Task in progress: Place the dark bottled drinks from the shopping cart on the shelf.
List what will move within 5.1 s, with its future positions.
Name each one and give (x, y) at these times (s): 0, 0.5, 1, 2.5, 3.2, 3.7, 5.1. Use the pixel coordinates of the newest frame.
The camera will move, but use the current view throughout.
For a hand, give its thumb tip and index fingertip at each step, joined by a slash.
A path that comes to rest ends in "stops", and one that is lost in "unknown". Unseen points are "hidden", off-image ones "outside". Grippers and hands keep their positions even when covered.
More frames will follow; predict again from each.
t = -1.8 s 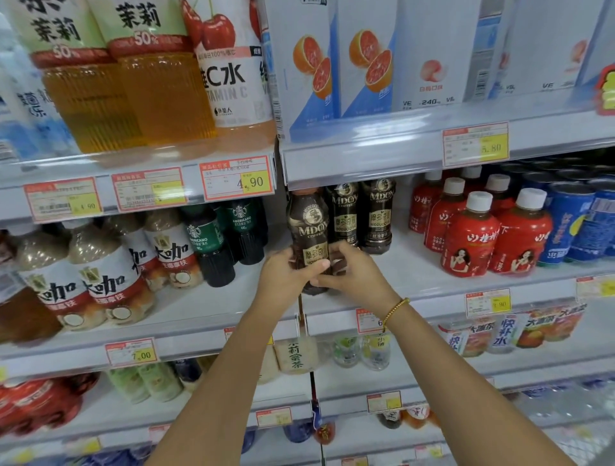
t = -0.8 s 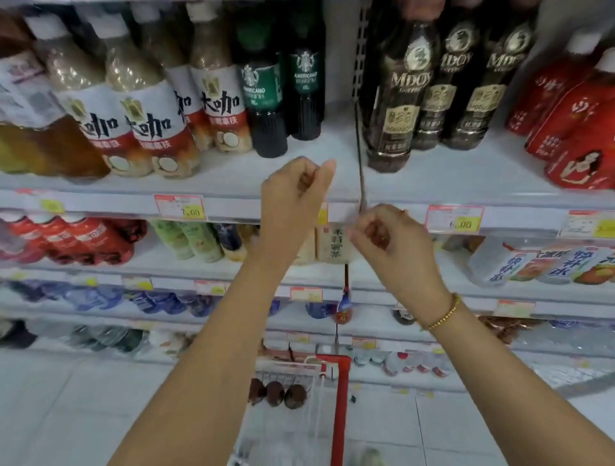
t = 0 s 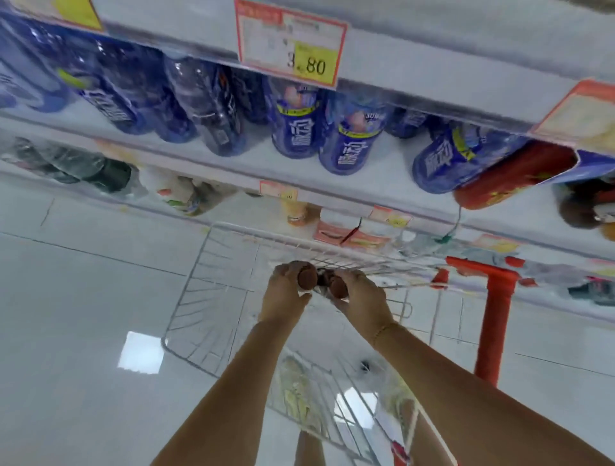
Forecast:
dark coffee bottle with brown cap: (306, 278) (298, 295) hidden hidden hidden hidden hidden
dark coffee bottle with brown cap: (337, 286) (335, 300) hidden hidden hidden hidden hidden
dark coffee bottle with brown cap: (323, 280) (323, 280) (323, 280) hidden hidden hidden (359, 291)
left hand: (307, 293)/(304, 266) (309, 305)/(294, 275) unknown
right hand: (331, 294)/(334, 268) (330, 308)/(343, 282) unknown

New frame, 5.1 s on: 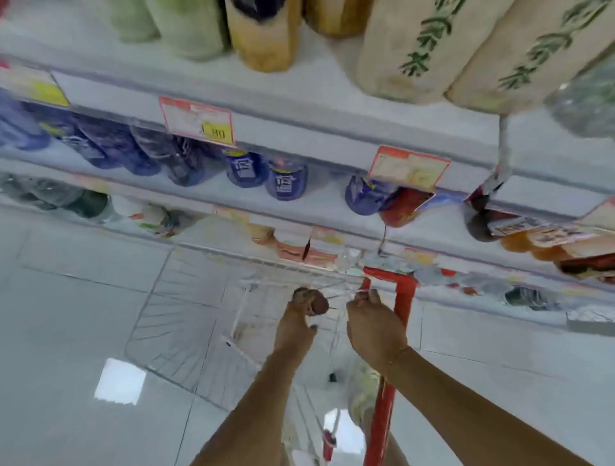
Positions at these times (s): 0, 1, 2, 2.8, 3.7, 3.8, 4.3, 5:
right hand: (359, 330)/(357, 315) (478, 338)/(581, 152) unknown

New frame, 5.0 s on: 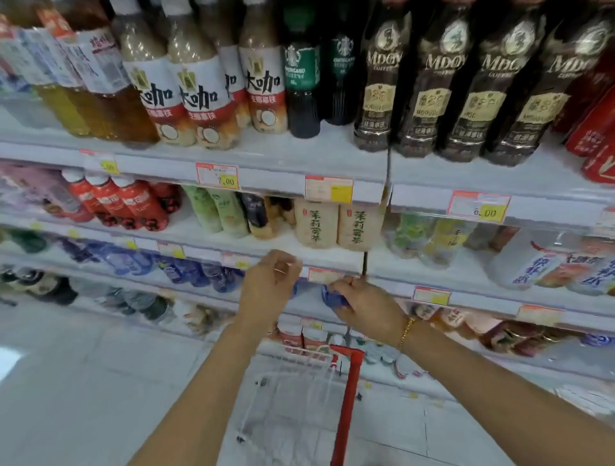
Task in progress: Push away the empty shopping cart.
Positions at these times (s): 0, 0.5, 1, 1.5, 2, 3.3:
white wire shopping cart with red handle: (293, 404) (284, 405) outside outside outside hidden
left hand: (297, 263)/(294, 265) (349, 447)/(340, 443) outside outside outside unknown
right hand: (332, 304)/(328, 283) (354, 412)/(337, 398) outside outside outside unknown

